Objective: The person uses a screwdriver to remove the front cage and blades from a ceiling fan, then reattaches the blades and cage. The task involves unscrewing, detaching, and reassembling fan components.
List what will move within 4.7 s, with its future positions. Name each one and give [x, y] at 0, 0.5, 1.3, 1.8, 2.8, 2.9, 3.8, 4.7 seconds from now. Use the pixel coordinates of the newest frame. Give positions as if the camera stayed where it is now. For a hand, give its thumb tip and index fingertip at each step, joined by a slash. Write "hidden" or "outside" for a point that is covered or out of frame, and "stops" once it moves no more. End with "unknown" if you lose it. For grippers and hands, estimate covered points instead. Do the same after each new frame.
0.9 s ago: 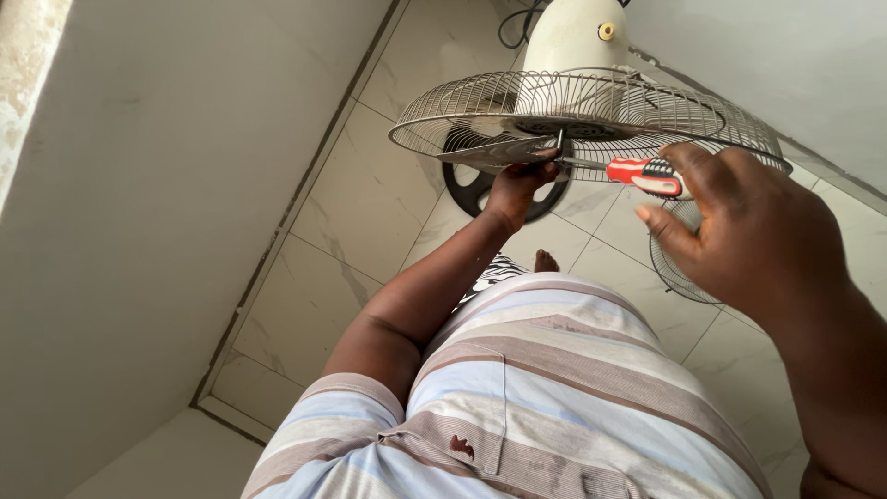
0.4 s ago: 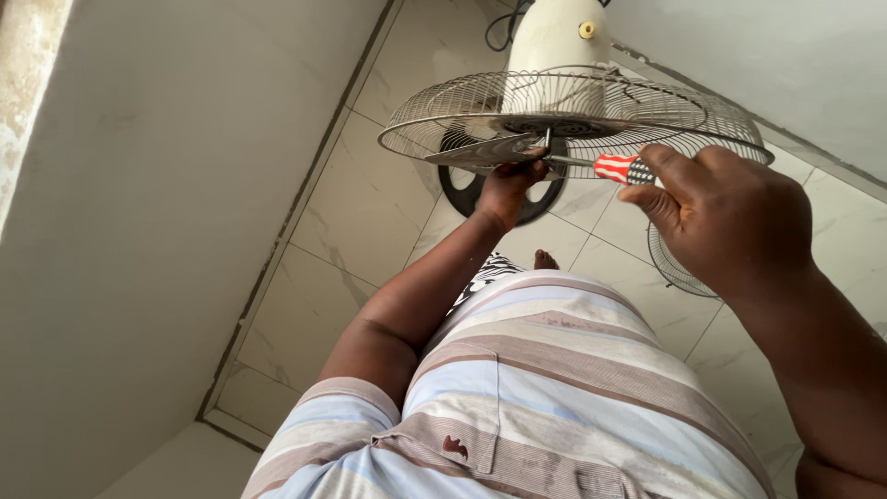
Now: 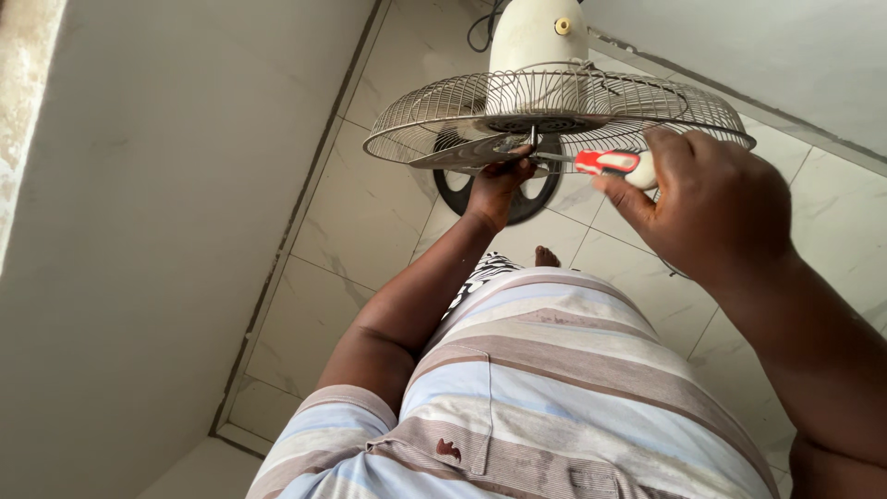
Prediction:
red, white and black flag-pattern screwdriver: [596, 162] [597, 168] [600, 166] [603, 163] [604, 168] [606, 168] [667, 192] [628, 215]
left hand: [527, 164]/[529, 149] [528, 163]/[530, 148] [531, 163]/[533, 150] [529, 162]/[532, 149] [531, 160]/[534, 147] [530, 159]/[533, 147] [523, 185]/[504, 155] [576, 231]/[568, 207]
right hand: [603, 188]/[654, 134] [616, 201]/[675, 180] [618, 197]/[641, 143] [622, 189]/[653, 134] [626, 197]/[673, 169] [622, 191]/[676, 176] [715, 201]/[745, 193] [683, 222]/[684, 187]

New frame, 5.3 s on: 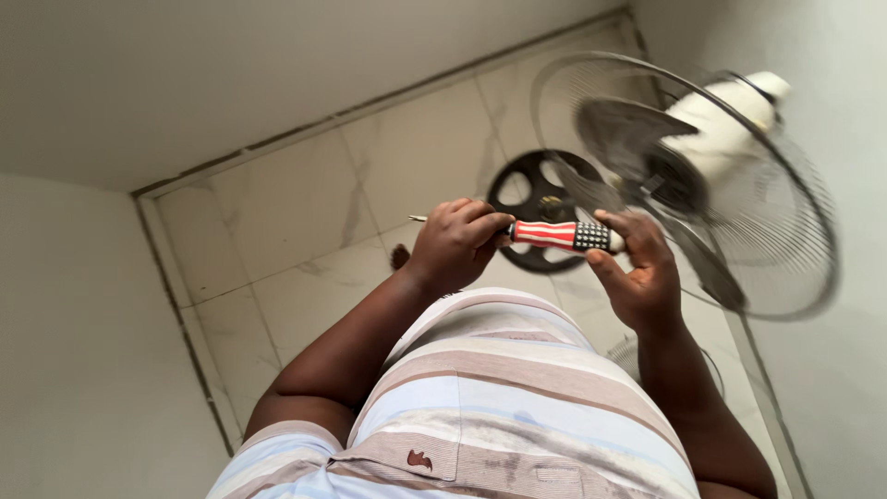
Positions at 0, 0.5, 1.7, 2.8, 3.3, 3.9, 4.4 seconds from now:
red, white and black flag-pattern screwdriver: [529, 231] [372, 297] [310, 316] [304, 323] [310, 323] [285, 243] [285, 243]
left hand: [511, 237]/[510, 221] [360, 310]/[356, 295] [300, 337]/[305, 320] [301, 340]/[290, 316] [310, 342]/[302, 318] [304, 305]/[285, 270] [334, 119]/[346, 69]
right hand: [585, 255]/[600, 217] [413, 304]/[405, 278] [349, 308]/[332, 295] [343, 319]/[328, 290] [347, 330]/[340, 290] [321, 307]/[340, 251] [337, 130]/[384, 79]

